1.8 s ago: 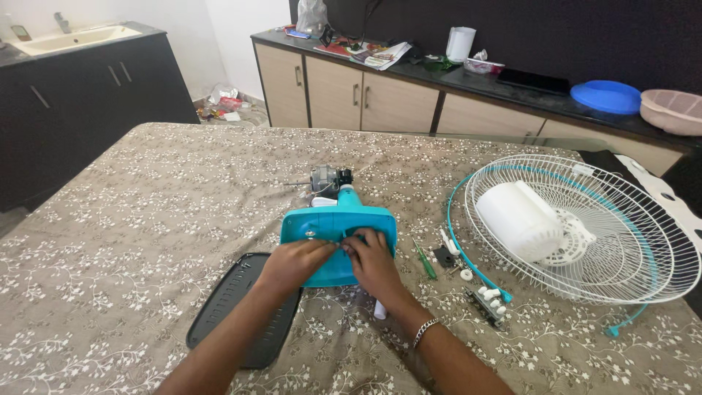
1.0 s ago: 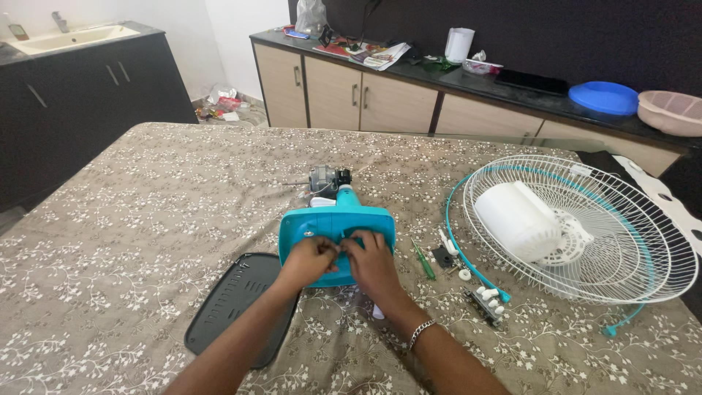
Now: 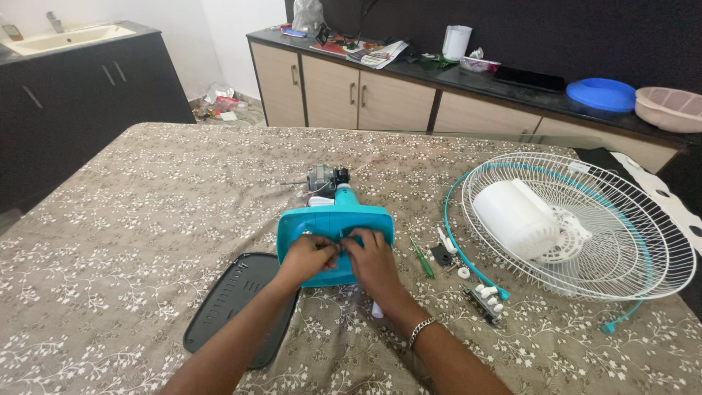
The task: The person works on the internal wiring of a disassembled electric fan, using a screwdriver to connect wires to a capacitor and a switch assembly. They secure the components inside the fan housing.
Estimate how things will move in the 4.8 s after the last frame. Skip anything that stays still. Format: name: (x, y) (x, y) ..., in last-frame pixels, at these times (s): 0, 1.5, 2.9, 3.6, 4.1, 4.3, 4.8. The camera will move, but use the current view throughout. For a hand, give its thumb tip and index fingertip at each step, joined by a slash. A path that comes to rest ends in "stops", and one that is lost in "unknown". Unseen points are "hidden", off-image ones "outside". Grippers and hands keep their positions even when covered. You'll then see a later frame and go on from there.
white cylindrical capacitor: (376, 311) (376, 311) (376, 311) (372, 300) (354, 268) (353, 270) (350, 276)
left hand: (338, 246)/(339, 250) (342, 247)/(339, 246) (359, 263)/(358, 245) (355, 254)/(356, 247) (342, 249)/(345, 243) (339, 249)/(340, 239) (336, 247)/(332, 239)
right hand: (349, 253)/(344, 242) (353, 249)/(347, 236) (388, 282)/(390, 276) (374, 273)/(378, 268) (359, 262)/(361, 255) (346, 278)/(347, 267) (351, 251)/(355, 248)

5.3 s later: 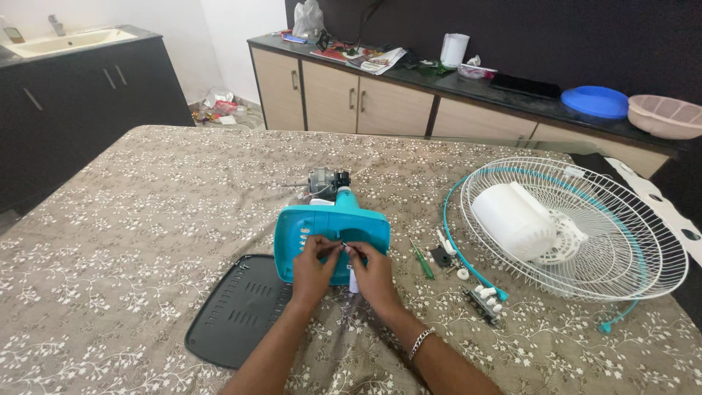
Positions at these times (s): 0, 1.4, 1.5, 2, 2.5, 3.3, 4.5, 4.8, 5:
white cylindrical capacitor: (353, 281) (351, 282) (347, 281) (344, 281) (339, 284) (337, 279) stops
left hand: (339, 249)/(327, 243) (332, 253)/(335, 247) (331, 251)/(334, 247) (330, 251)/(328, 247) (327, 250)/(329, 252) (319, 252)/(324, 244) (329, 251)/(330, 242) stops
right hand: (348, 249)/(348, 244) (344, 248)/(338, 243) (342, 246)/(337, 240) stops

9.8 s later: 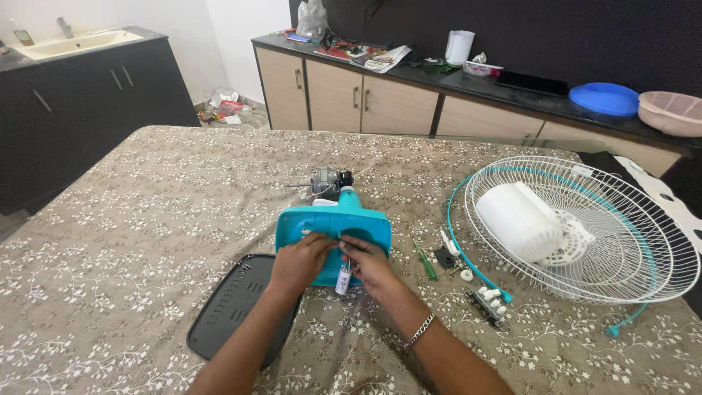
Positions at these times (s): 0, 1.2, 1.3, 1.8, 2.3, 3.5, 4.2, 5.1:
teal fan base: (333, 239) (333, 239) (333, 239) (333, 239) (333, 239) (333, 245) (357, 239) (361, 238)
white cylindrical capacitor: (342, 282) (345, 282) (345, 281) (343, 280) (343, 281) (363, 287) (363, 287) (378, 259)
left hand: (329, 248)/(334, 242) (334, 250)/(331, 247) (334, 244)/(335, 243) (333, 243)/(335, 247) (335, 250)/(333, 245) (293, 239)/(264, 223) (311, 238)/(308, 236) (340, 260)/(331, 251)
right hand: (344, 245)/(340, 239) (344, 244)/(340, 238) (344, 245)/(340, 238) (344, 244)/(340, 238) (345, 245)/(341, 238) (362, 245)/(376, 245) (381, 274)/(395, 259) (380, 270)/(379, 248)

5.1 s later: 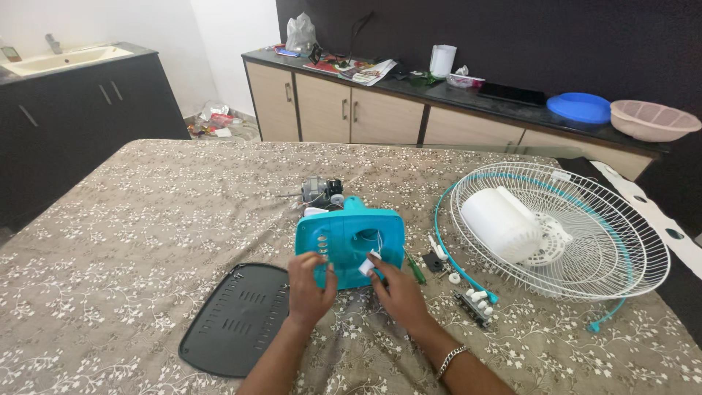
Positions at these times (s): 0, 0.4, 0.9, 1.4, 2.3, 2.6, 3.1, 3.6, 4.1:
white cylindrical capacitor: (367, 264) (361, 276) (358, 271) (358, 270) (366, 265) (365, 264) (364, 264) (362, 264) (354, 247)
left hand: (331, 267)/(321, 258) (357, 289)/(356, 272) (298, 281)/(293, 273) (287, 291)/(289, 281) (353, 273)/(353, 266) (376, 269)/(369, 261) (372, 274)/(357, 249) (359, 278)/(362, 257) (361, 261)/(352, 231)
right hand: (370, 276)/(369, 255) (369, 284)/(364, 266) (362, 284)/(364, 273) (362, 286)/(363, 277) (371, 276)/(362, 265) (378, 268)/(374, 260) (380, 264)/(380, 259) (375, 269)/(373, 261) (374, 267)/(374, 255)

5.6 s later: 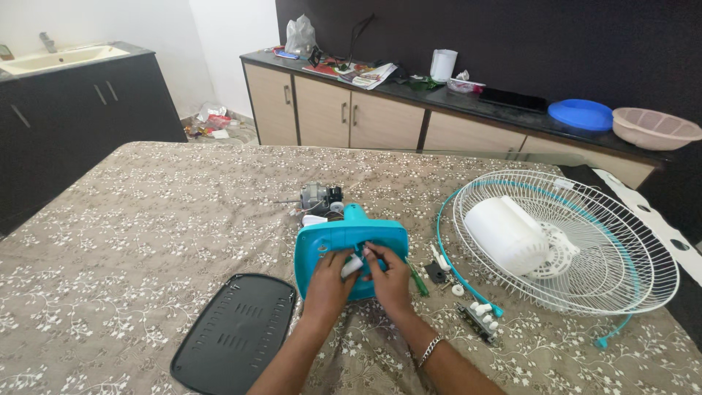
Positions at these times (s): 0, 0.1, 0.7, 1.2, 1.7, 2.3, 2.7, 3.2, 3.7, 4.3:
white cylindrical capacitor: (351, 267) (352, 266) (353, 262) (358, 264) (360, 264) (363, 267) (364, 264) (362, 259) (366, 272) (370, 287)
left hand: (355, 273)/(351, 250) (357, 273)/(353, 252) (362, 269)/(353, 247) (355, 264)/(355, 254) (364, 272)/(357, 253) (365, 276)/(362, 257) (361, 276)/(365, 256) (357, 269)/(350, 244) (356, 271)/(349, 249) (360, 298)/(371, 272)
right hand: (367, 253)/(365, 244) (367, 255)/(365, 245) (370, 258)/(370, 251) (376, 257)/(375, 252) (375, 259)/(372, 256) (377, 259)/(375, 256) (380, 260)/(382, 254) (371, 264)/(373, 259) (365, 268)/(365, 260) (376, 258)/(378, 254)

